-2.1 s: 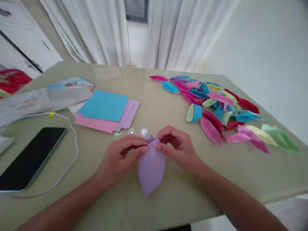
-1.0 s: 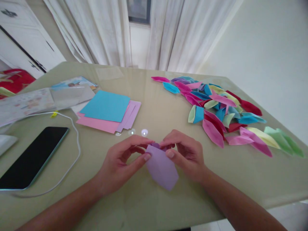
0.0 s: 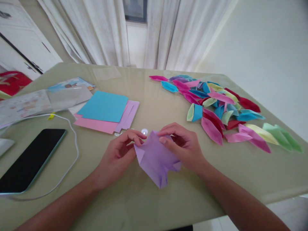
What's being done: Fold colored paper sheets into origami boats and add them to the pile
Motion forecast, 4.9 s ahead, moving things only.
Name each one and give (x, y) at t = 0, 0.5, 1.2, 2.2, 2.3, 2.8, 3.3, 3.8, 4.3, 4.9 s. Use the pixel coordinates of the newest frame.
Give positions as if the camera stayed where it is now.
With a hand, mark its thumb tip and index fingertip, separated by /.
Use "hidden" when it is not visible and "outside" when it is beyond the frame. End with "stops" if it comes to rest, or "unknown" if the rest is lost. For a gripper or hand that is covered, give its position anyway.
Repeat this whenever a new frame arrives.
lavender folded origami paper: (157, 158) (159, 165) (163, 169) (162, 169) (162, 168) (162, 175) (166, 178) (166, 176) (160, 171) (156, 164)
left hand: (141, 143)/(141, 148) (140, 140)/(143, 137) (143, 143)/(145, 149) (146, 161)/(149, 147) (146, 161)/(148, 147) (147, 164)/(145, 155) (151, 158)/(147, 151) (154, 159)/(153, 158) (151, 155)/(147, 149) (149, 153)/(144, 149)
right hand: (160, 139)/(158, 136) (159, 136)/(159, 140) (155, 149)/(153, 137) (154, 150)/(157, 150) (154, 149)/(157, 149) (155, 152)/(159, 148) (152, 152)/(155, 149) (152, 151)/(157, 147) (155, 144)/(157, 146) (156, 140)/(160, 140)

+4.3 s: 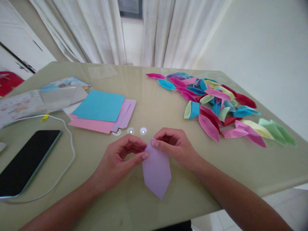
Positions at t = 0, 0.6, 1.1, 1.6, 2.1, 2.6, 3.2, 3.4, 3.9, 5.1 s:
lavender folded origami paper: (157, 169) (153, 162) (160, 171) (159, 171) (159, 172) (152, 179) (154, 175) (151, 173) (150, 170) (146, 166)
left hand: (148, 154)/(144, 148) (147, 151)/(142, 148) (149, 151)/(151, 148) (148, 152)/(150, 147) (148, 152)/(149, 149) (147, 150)/(145, 151) (150, 154)/(146, 157) (149, 153)/(145, 155) (148, 151)/(146, 143) (143, 147)/(143, 144)
right hand: (152, 143)/(154, 144) (153, 138)/(157, 138) (152, 144)/(154, 143) (148, 149)/(150, 145) (148, 151)/(149, 148) (149, 153)/(147, 153) (151, 146)/(151, 147) (150, 146)/(152, 146) (149, 151)/(151, 143) (151, 146)/(152, 141)

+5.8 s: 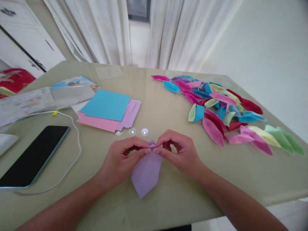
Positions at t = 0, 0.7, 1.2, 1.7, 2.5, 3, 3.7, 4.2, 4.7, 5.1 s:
lavender folded origami paper: (146, 171) (146, 175) (146, 184) (153, 179) (158, 190) (160, 194) (160, 181) (157, 178) (155, 184) (155, 183)
left hand: (150, 150)/(150, 149) (149, 151)/(152, 150) (151, 149)/(153, 150) (151, 154)/(151, 147) (152, 169)/(151, 164) (153, 173)/(151, 166) (150, 150)/(151, 157) (154, 153)/(153, 152) (154, 156)/(154, 155) (154, 155)/(152, 158)
right hand: (153, 150)/(156, 148) (153, 152)/(153, 152) (155, 160)/(157, 158) (154, 160)/(156, 149) (157, 171)/(155, 157) (157, 175)/(155, 159) (152, 156)/(158, 153) (154, 154)/(158, 151) (152, 155)/(157, 154) (157, 149)/(159, 151)

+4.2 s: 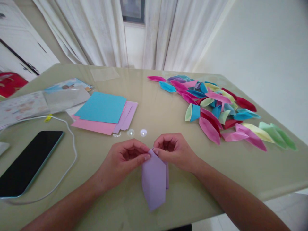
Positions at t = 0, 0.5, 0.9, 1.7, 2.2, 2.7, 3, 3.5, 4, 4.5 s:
lavender folded origami paper: (154, 180) (153, 186) (153, 185) (157, 178) (158, 179) (154, 154) (153, 151) (149, 146) (149, 142) (153, 138)
left hand: (151, 155)/(150, 153) (151, 157)/(151, 157) (151, 156)/(150, 159) (151, 157)/(148, 155) (149, 154)/(148, 150) (154, 162)/(154, 150) (153, 161)/(153, 149) (142, 137)/(138, 149) (140, 137)/(140, 126) (139, 140)/(144, 137)
right hand: (151, 155)/(155, 153) (149, 157)/(154, 155) (154, 150)/(156, 152) (157, 142)/(159, 147) (154, 142)/(156, 146) (162, 127)/(163, 133) (161, 129)/(162, 134) (159, 133)/(158, 138) (159, 131)/(160, 136) (161, 126)/(161, 130)

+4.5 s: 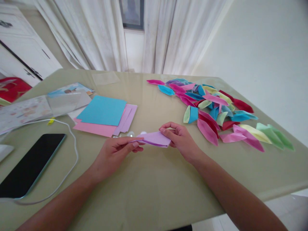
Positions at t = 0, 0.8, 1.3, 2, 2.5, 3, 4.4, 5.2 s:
lavender folded origami paper: (152, 139) (146, 135) (145, 133) (145, 131) (145, 133) (145, 138) (146, 135) (147, 135)
left hand: (139, 142)/(143, 139) (133, 135)/(132, 125) (136, 138)/(133, 129) (135, 136)/(131, 134) (136, 137)/(135, 137) (134, 135)/(133, 140) (136, 139)/(135, 139) (136, 141)/(137, 138)
right hand: (159, 128)/(160, 132) (158, 131)/(158, 130) (160, 130)/(161, 129) (157, 133)/(155, 132) (156, 137)/(155, 136) (156, 135)/(155, 137) (165, 132)/(158, 131) (157, 137)/(158, 139)

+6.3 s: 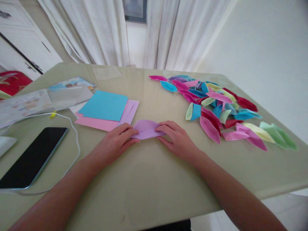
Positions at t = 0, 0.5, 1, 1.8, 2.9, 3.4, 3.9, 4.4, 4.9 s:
left hand: (138, 140)/(139, 134) (134, 138)/(139, 136) (135, 137)/(139, 137) (139, 140)/(140, 136) (136, 139)/(141, 133) (135, 136)/(138, 138) (133, 135)/(136, 137) (134, 135)/(137, 136) (132, 133)/(134, 133)
right hand: (158, 137)/(155, 132) (161, 136)/(155, 134) (160, 134)/(156, 134) (157, 134)/(157, 135) (158, 133)/(157, 136) (160, 134)/(156, 133) (160, 136)/(158, 127) (159, 135)/(156, 137) (162, 131)/(158, 133)

